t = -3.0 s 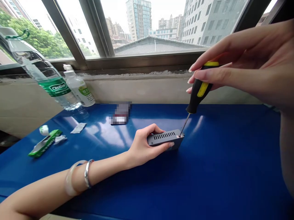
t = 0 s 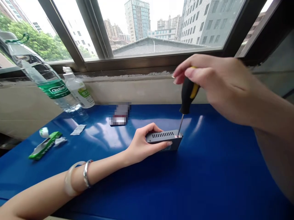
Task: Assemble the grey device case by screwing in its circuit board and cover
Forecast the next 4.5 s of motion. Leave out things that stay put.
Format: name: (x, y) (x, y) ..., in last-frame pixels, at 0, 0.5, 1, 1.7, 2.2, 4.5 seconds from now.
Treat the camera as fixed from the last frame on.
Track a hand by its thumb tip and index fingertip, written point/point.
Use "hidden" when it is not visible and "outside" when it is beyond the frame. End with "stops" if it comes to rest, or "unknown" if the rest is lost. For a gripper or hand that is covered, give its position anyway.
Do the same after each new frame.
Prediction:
right hand: (185, 71)/(180, 86) (173, 100)/(175, 93) (179, 75)/(164, 77) (175, 90)/(177, 86) (192, 88)/(174, 68) (183, 111)/(177, 84)

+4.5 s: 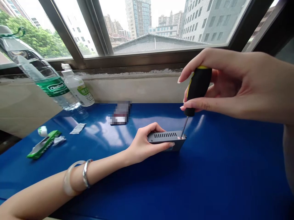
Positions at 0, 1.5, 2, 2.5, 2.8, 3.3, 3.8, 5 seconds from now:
grey metal device case: (167, 140) (168, 140) (167, 140) (169, 140) (172, 143) (170, 140) (164, 131) (163, 129)
black and yellow screwdriver: (194, 101) (199, 100) (196, 99) (243, 26) (204, 50) (200, 129) (187, 143) (186, 133)
left hand: (173, 145)/(163, 138) (174, 145)/(163, 139) (174, 144)/(165, 138) (170, 148)/(174, 136) (172, 158)/(181, 145) (170, 154)/(177, 143) (163, 143)/(165, 127) (160, 141)/(155, 124)
right hand: (189, 111)/(183, 82) (191, 105)/(186, 93) (181, 93)/(188, 90) (213, 67)/(221, 26) (197, 72)/(181, 71) (200, 140)/(187, 136) (194, 158)/(183, 151) (190, 150)/(185, 138)

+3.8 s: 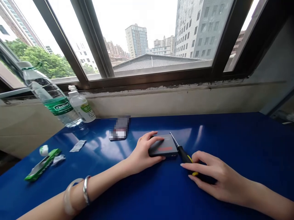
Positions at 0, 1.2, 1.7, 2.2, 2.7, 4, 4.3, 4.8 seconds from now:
black and yellow screwdriver: (185, 158) (184, 147) stops
left hand: (163, 159)/(164, 141) (160, 157)/(154, 139) (158, 156)/(155, 137) (181, 209)/(181, 192) (182, 211)/(184, 178) (181, 209)/(197, 191) (179, 211)/(197, 192) (180, 213)/(199, 203)
right hand: (195, 174)/(182, 167) (190, 165)/(184, 152) (198, 159)/(190, 141) (197, 214)/(186, 202) (193, 202)/(181, 185) (208, 182)/(195, 173) (209, 183)/(197, 178) (208, 187)/(201, 183)

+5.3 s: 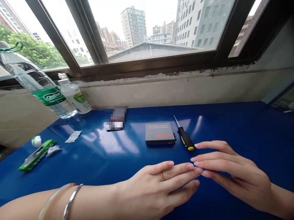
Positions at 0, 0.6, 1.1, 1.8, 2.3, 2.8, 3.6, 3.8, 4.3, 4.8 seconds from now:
left hand: (178, 198)/(196, 188) (178, 199)/(193, 186) (178, 200)/(193, 185) (170, 184)/(180, 196) (169, 174)/(169, 175) (170, 174)/(170, 177) (169, 175)/(171, 181) (169, 175)/(171, 181) (168, 173)/(171, 180) (168, 173)/(170, 178)
right hand: (206, 172)/(200, 170) (207, 171)/(201, 171) (207, 170)/(200, 171) (202, 169)/(196, 168) (202, 171)/(195, 170) (202, 170)/(194, 170) (202, 170)/(194, 170) (202, 170)/(194, 170) (203, 165)/(196, 169) (205, 166)/(195, 170)

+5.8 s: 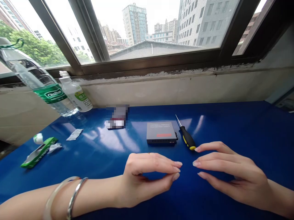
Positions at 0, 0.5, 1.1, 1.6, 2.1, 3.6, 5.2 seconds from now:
grey metal device case: (161, 133) (161, 133) (161, 133) (161, 133) (161, 133) (166, 134) (170, 139)
black and yellow screwdriver: (186, 134) (186, 134) (186, 134) (186, 134) (186, 134) (196, 136) hidden
left hand: (175, 178)/(185, 179) (174, 175)/(185, 179) (179, 178)/(186, 182) (186, 196)/(192, 172) (188, 199)/(201, 189) (165, 142)/(158, 127) (164, 148)/(164, 137)
right hand: (204, 173)/(197, 169) (203, 171)/(198, 168) (206, 168)/(202, 171) (206, 196)/(190, 181) (209, 219)/(180, 188) (197, 141)/(200, 137) unknown

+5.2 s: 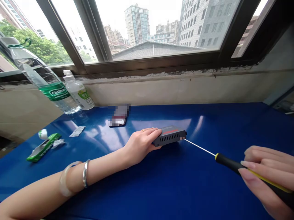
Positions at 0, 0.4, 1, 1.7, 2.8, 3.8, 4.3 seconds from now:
grey metal device case: (169, 136) (165, 134) (160, 134) (155, 123) (167, 134) stops
black and yellow screwdriver: hidden hidden (210, 136) (213, 123) hidden (193, 96) (192, 93)
left hand: (163, 144)/(163, 134) (163, 143)/(160, 134) (160, 142)/(162, 133) (158, 129)/(154, 123) (164, 136)/(160, 133) stops

